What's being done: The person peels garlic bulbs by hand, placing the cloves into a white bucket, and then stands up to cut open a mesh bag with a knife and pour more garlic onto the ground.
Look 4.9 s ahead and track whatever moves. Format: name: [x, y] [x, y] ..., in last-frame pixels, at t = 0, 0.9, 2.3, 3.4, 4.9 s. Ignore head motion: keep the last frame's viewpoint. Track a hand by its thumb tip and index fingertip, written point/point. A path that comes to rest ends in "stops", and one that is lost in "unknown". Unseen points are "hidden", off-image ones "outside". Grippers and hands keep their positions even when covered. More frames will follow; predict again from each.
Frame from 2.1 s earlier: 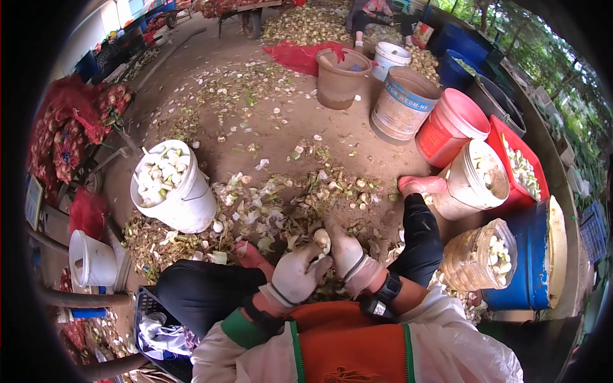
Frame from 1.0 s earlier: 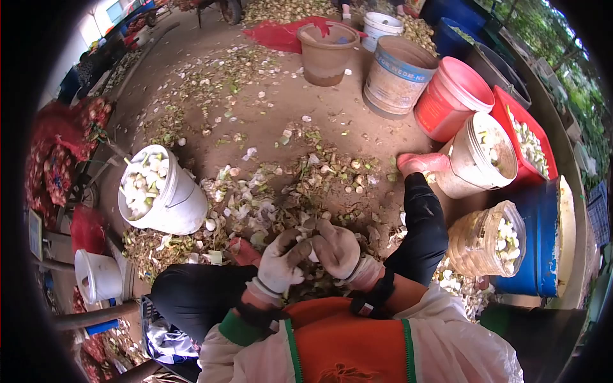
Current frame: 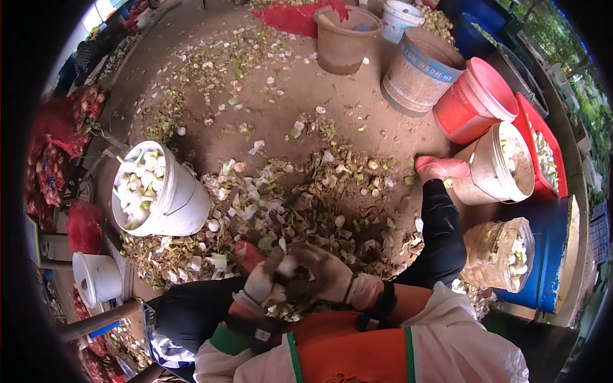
yellowish garlic bulb: hidden hidden [338, 267] [317, 303] [346, 271]
left hand: [272, 244]/[291, 247] [304, 209]/[314, 203] [312, 288]/[306, 286] [291, 292]/[300, 279] [285, 271]/[290, 262]
right hand: [298, 270]/[296, 239] [321, 226]/[319, 218] [336, 289]/[342, 264] [322, 318]/[321, 288] [356, 259]/[342, 259]

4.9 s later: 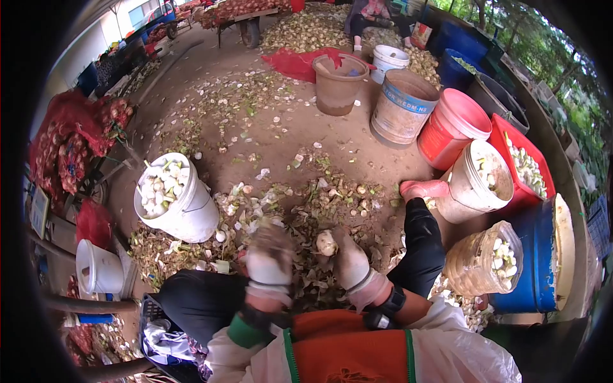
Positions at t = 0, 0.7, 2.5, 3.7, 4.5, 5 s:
yellowish garlic bulb: [327, 243] [302, 252] hidden hidden hidden hidden
left hand: [279, 236]/[284, 230] [290, 263]/[287, 257] [190, 211]/[197, 212] [278, 240]/[277, 235] [305, 241]/[309, 244] [288, 226]/[302, 236]
right hand: [334, 233]/[323, 233] [311, 255]/[307, 246] [331, 234]/[335, 222] [317, 249]/[323, 252] [355, 207]/[357, 204] [310, 235]/[314, 237]

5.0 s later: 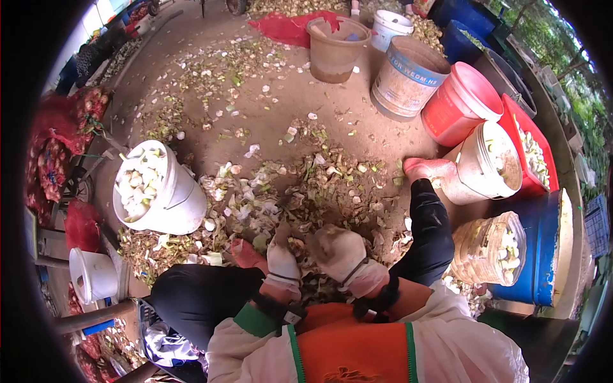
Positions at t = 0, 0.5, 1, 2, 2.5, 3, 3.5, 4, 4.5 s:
round garlic bulb: [299, 246] [317, 255] [324, 253] [290, 251] [278, 239] [332, 224] hidden hidden hidden
left hand: [285, 226]/[302, 236] [291, 246]/[303, 245] [315, 258]/[324, 259] [286, 268]/[288, 262] [273, 257]/[270, 252] [290, 247]/[282, 228] [147, 193]/[138, 177] [277, 231]/[272, 227] [274, 199]/[266, 183]
right hand: [311, 240]/[316, 240] [315, 277]/[310, 253] [333, 261]/[330, 242] [307, 260]/[299, 247] [291, 254]/[286, 234] [343, 217]/[330, 218] [306, 225]/[308, 223] [308, 209]/[311, 202] [360, 165]/[361, 157]

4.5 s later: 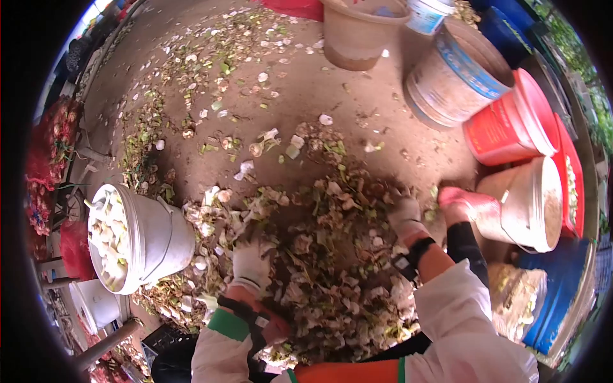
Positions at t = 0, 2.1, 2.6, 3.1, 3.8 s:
left hand: [272, 253]/[261, 230] [219, 164]/[203, 151] [338, 366]/[345, 362] [328, 329]/[323, 315] outside
right hand: [387, 199]/[390, 185] [337, 161]/[338, 138] [393, 332]/[388, 321] [369, 323]/[366, 315] outside

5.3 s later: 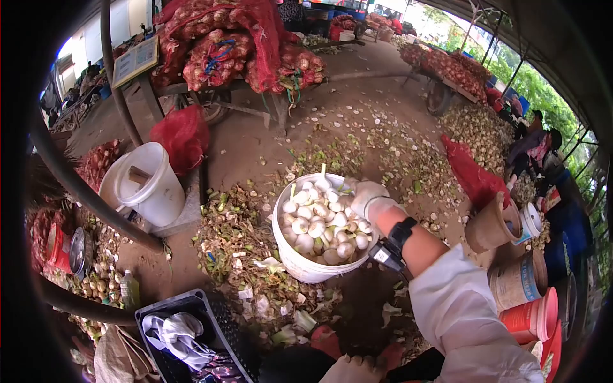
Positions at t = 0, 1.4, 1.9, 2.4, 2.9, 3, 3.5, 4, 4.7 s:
partly peeled garlic bulb: hidden outside outside [437, 382] [443, 326] [419, 283] hidden hidden hidden
left hand: [376, 377]/[373, 365] [379, 380]/[386, 371] outside [426, 373]/[435, 370] [441, 320]/[446, 315] [410, 301]/[412, 289] [322, 219]/[314, 209] [400, 285]/[396, 266] [357, 262]/[352, 247]
right hand: [346, 199]/[350, 185] outside outside outside [476, 291]/[479, 292] [486, 286]/[486, 283] [505, 354]/[502, 353] outside [507, 211]/[512, 207]

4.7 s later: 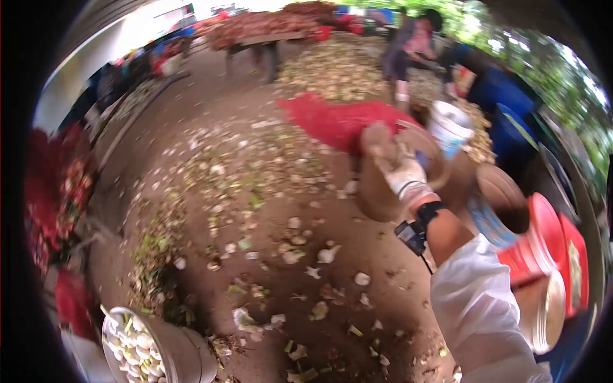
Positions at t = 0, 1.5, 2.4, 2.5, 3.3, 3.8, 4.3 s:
cleaver with wooden handle: hidden [235, 4] [112, 40] [110, 43] [76, 83] hidden hidden
empty red mesh bag: [46, 177] [46, 177] [93, 174] [142, 119] [163, 128] stops
right hand: [388, 157]/[396, 141] [225, 4]/[234, 0] [101, 54]/[102, 54] [102, 52]/[103, 53] [79, 80]/[84, 80] unknown

